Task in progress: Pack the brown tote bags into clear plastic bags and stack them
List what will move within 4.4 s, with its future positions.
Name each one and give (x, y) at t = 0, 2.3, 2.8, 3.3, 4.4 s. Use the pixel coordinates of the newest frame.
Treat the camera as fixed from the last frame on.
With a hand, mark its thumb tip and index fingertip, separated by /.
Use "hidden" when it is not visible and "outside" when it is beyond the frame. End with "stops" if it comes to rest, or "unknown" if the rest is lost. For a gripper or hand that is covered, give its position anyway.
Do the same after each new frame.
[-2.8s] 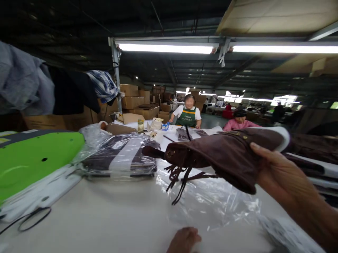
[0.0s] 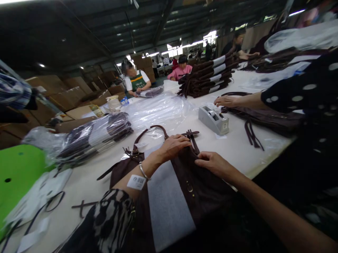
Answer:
brown tote bag with white paper band: (166, 197) hidden (164, 161) (180, 178) (174, 177)
right hand: (196, 161)/(197, 164) (183, 131)/(185, 118) (184, 131)/(182, 128) (179, 135)/(182, 131) (181, 136)/(181, 132)

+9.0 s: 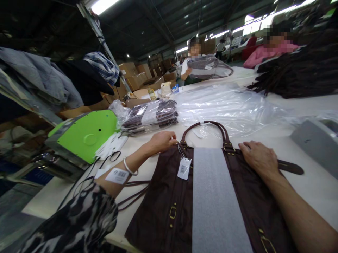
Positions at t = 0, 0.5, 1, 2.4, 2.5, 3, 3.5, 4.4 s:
brown tote bag with white paper band: (212, 197) (213, 199) (213, 200) (225, 210) (215, 237) (143, 252) (167, 190) (170, 178)
left hand: (178, 144)/(176, 142) (188, 132)/(188, 135) (172, 172)/(178, 170) outside outside (111, 236)/(120, 218) (151, 160)/(152, 153) (164, 143)/(168, 138)

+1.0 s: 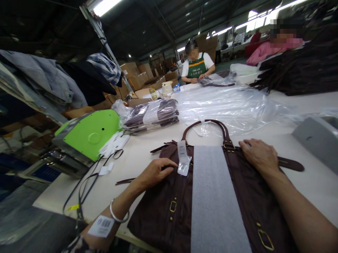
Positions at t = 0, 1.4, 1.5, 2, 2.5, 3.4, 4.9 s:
brown tote bag with white paper band: (212, 195) (223, 210) (213, 234) (151, 228) (169, 183) (172, 173) (162, 175)
left hand: (173, 168)/(178, 167) outside outside (115, 226)/(123, 211) (152, 157)/(153, 151) (166, 141)/(169, 136) outside
right hand: (241, 142)/(242, 144) (267, 175)/(275, 181) (272, 182)/(281, 193) outside unknown

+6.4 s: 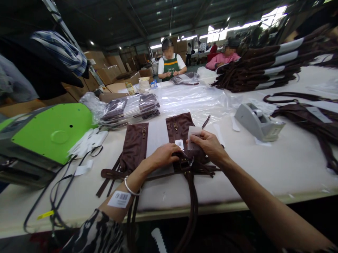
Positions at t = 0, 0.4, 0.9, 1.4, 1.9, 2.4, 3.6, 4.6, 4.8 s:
brown tote bag with white paper band: (158, 144) (159, 146) (160, 147) (160, 147) (160, 147) (160, 149) (161, 153) (157, 147) (156, 145)
left hand: (180, 156)/(184, 152) (166, 136)/(167, 138) (176, 130)/(178, 123) (181, 144)/(180, 142) (174, 136)/(173, 138) (167, 135)/(167, 134) (151, 129)/(149, 123) (166, 115)/(164, 121) unknown
right hand: (190, 136)/(191, 137) (200, 137)/(199, 139) (187, 133)/(188, 136) (190, 134)/(191, 137) (181, 141)/(182, 140) (182, 135)/(182, 129) (201, 115)/(197, 115) (193, 133)/(195, 131) (203, 147)/(204, 150)

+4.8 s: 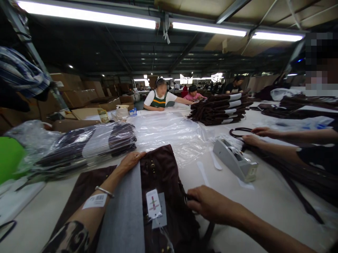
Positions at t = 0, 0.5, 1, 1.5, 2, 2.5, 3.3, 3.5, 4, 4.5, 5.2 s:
brown tote bag with white paper band: (126, 207) (133, 212) (133, 205) (137, 206) (130, 247) stops
clear plastic bag: (170, 134) (170, 134) (170, 134) (170, 134) (169, 130) (189, 170) (198, 198) (198, 200) (188, 180) (176, 123) (144, 150)
right hand: (192, 206)/(193, 211) (212, 174)/(210, 177) (186, 158)/(184, 160) (190, 160)/(188, 161) (192, 118)/(189, 120) (154, 210)/(158, 211) outside/(139, 227) (179, 211)/(172, 206) (255, 184)/(261, 189) unknown

